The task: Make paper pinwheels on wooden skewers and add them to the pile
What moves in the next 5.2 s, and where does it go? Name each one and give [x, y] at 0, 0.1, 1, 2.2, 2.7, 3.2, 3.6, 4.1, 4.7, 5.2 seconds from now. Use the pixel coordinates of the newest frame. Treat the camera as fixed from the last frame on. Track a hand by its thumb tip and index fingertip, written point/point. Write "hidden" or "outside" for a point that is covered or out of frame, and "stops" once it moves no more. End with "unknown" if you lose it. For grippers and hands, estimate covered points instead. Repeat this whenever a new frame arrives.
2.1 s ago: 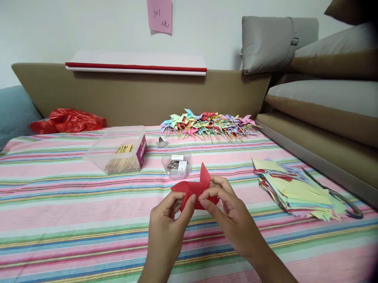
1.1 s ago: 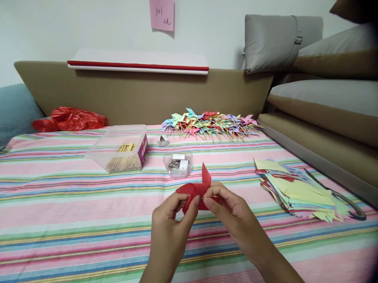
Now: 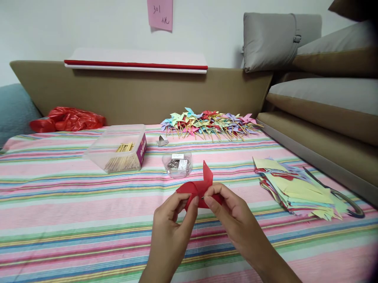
red paper pinwheel: [199, 190] [199, 190] [204, 193] hidden hidden [195, 238] [193, 226] [188, 207] [184, 203] [188, 199]
right hand: [206, 195]/[204, 201] [206, 194]/[205, 201] [206, 196]/[202, 185] unknown

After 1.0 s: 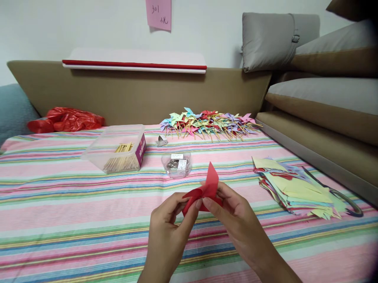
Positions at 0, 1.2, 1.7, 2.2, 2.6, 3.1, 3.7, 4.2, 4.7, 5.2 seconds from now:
red paper pinwheel: [203, 193] hidden hidden [194, 239] [193, 227] [187, 207] [183, 203] [187, 199] [191, 195] [187, 204]

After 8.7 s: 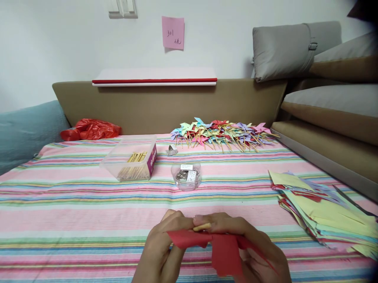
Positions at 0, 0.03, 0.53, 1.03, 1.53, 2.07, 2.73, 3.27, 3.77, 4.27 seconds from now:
red paper pinwheel: [217, 242] [217, 242] [217, 240] [212, 257] [179, 186] [197, 180] [180, 192] [178, 194] [175, 195] [171, 194]
wooden skewer: [198, 228] [198, 228] [199, 231] [199, 244] [180, 222] [200, 209] [189, 218] [188, 219] [186, 220] [183, 220]
left hand: [191, 228]/[204, 241] [191, 229]/[204, 240] [188, 234]/[206, 238] [186, 240]/[197, 238] [181, 201]/[189, 220] [185, 199]/[187, 199] [179, 197]/[179, 207] [178, 197]/[178, 207] [175, 197]/[170, 218] [169, 195]/[164, 215]
right hand: [226, 239]/[208, 230] [227, 237]/[207, 230] [215, 235]/[211, 233] [230, 244]/[227, 223] [214, 205]/[199, 211] [201, 222]/[203, 247] [196, 233]/[199, 254] [194, 233]/[197, 254] [193, 235]/[197, 256] [190, 235]/[194, 254]

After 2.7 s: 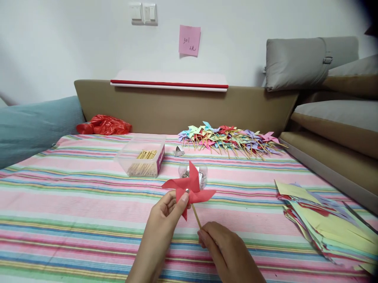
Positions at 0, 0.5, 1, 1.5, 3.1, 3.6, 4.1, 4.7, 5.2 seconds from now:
red paper pinwheel: [188, 190] [186, 192] [184, 192] [180, 191] [238, 125] [218, 125] [220, 128] stops
wooden skewer: [196, 215] [194, 217] [193, 218] [190, 216] [240, 140] [219, 131] hidden hidden hidden
pale yellow paper square: [294, 190] [294, 190] [294, 190] [294, 190] [294, 190] [294, 190] [294, 190] [289, 185] [288, 182]
left hand: [190, 193]/[189, 204] [189, 194]/[188, 203] [187, 193]/[180, 212] [181, 191]/[174, 209] [189, 200]/[196, 212] unknown
right hand: [202, 230]/[204, 251] [200, 230]/[202, 250] [199, 232]/[202, 252] [197, 232]/[199, 250] [240, 147]/[236, 157] [219, 128]/[221, 129] [269, 121]/[269, 122] [308, 171]/[305, 168] [290, 176]/[289, 173]

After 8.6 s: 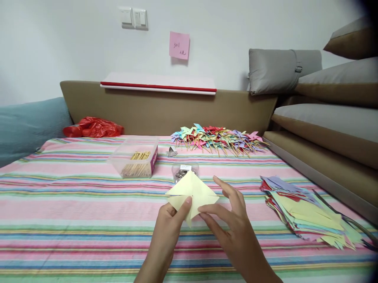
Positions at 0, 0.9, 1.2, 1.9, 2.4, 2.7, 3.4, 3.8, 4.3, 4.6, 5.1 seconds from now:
pale yellow paper square: [192, 196] [200, 196] [199, 196] [198, 196] [203, 207] [208, 225] [214, 195] [208, 195] [205, 196] [203, 197] [188, 191]
left hand: [193, 197]/[199, 198] [204, 203]/[206, 219] [204, 204]/[206, 217] [205, 204]/[206, 219] [205, 214]/[205, 199] [207, 227]/[198, 189] [209, 202]/[206, 202] [205, 201]/[205, 205] [202, 200]/[200, 205] [200, 199]/[198, 203] [185, 191]/[184, 197]
right hand: [206, 212]/[199, 212] [209, 204]/[209, 211] [208, 204]/[209, 211] [206, 204]/[208, 212] [217, 203]/[207, 197] [207, 218]/[203, 216] [215, 196]/[212, 183] [212, 196]/[206, 184] [208, 197]/[203, 186] [208, 196]/[201, 188] [207, 215]/[196, 209]

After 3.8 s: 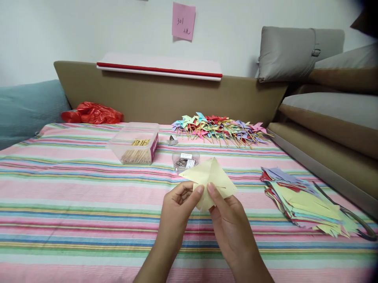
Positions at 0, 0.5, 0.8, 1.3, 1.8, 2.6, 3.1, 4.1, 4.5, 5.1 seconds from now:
pale yellow paper square: [207, 182] [204, 182] [202, 184] [187, 177] [194, 180] [200, 181] stops
left hand: [204, 187]/[204, 191] [201, 186]/[199, 191] [199, 185]/[197, 189] [184, 177]/[183, 183] [192, 181]/[190, 187] [200, 185]/[197, 191] [202, 187]/[197, 192] [201, 185]/[196, 189] [204, 187]/[199, 189] [200, 186]/[197, 184]
right hand: [211, 183]/[205, 171] [207, 183]/[202, 172] [207, 182]/[200, 174] [206, 201]/[194, 195] [205, 194]/[201, 197] [204, 190]/[205, 197] [205, 189]/[207, 197] [207, 186]/[208, 195] [206, 187]/[207, 194] [211, 186]/[218, 179]

